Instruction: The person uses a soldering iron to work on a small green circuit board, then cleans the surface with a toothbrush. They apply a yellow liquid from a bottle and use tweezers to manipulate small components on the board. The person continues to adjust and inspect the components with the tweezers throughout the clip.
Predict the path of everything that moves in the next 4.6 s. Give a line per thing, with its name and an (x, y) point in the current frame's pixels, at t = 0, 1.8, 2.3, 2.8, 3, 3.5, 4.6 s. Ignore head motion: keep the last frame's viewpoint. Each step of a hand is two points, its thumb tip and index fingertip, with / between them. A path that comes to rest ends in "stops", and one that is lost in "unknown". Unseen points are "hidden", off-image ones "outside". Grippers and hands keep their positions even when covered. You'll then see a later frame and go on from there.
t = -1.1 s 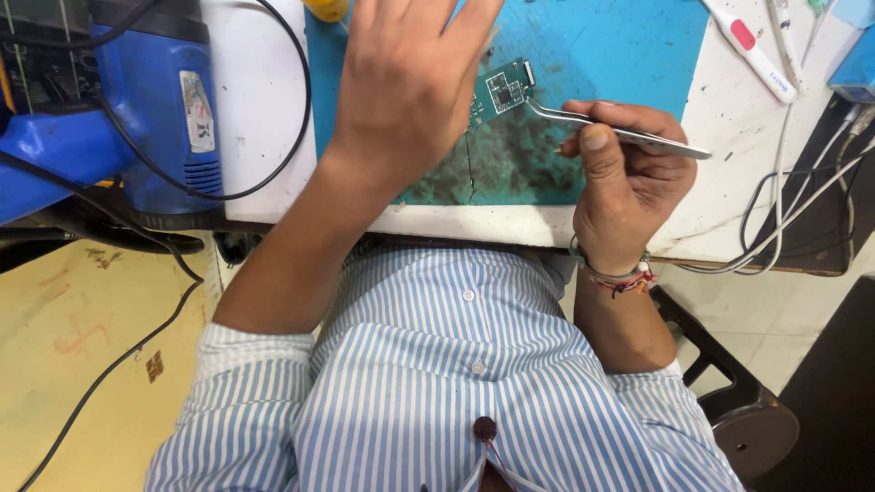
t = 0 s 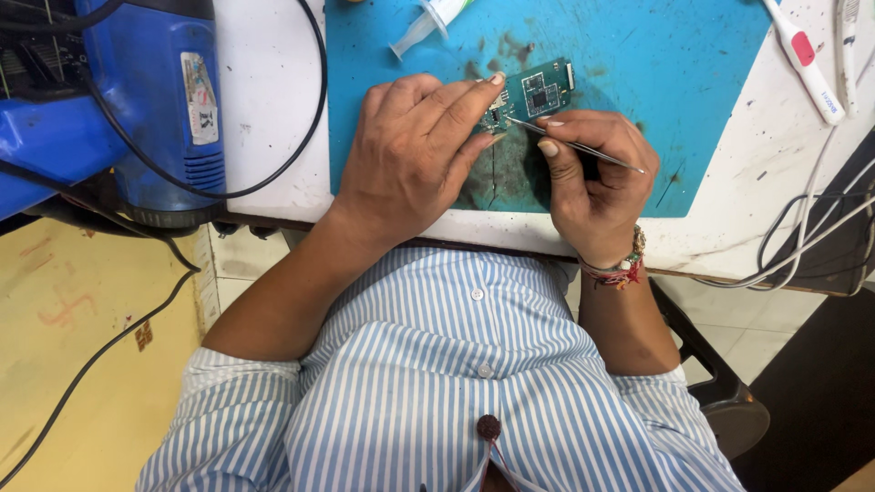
metal tweezers: (574, 145) (596, 132) (599, 133) (585, 142) (596, 139) (641, 149) (554, 248)
small green circuit board: (522, 96) (513, 110) (514, 111) (515, 111) (516, 108) (529, 110) (558, 177)
black and yellow hot-air soldering wand: hidden hidden hidden hidden (80, 184) hidden (496, 251)
left hand: (490, 141)/(495, 78) outside unknown
right hand: (546, 132)/(555, 128) (569, 115)/(575, 92) (568, 113)/(576, 93) (558, 125)/(565, 106) (566, 118)/(573, 99) (619, 121)/(620, 93) (505, 227)/(529, 249)

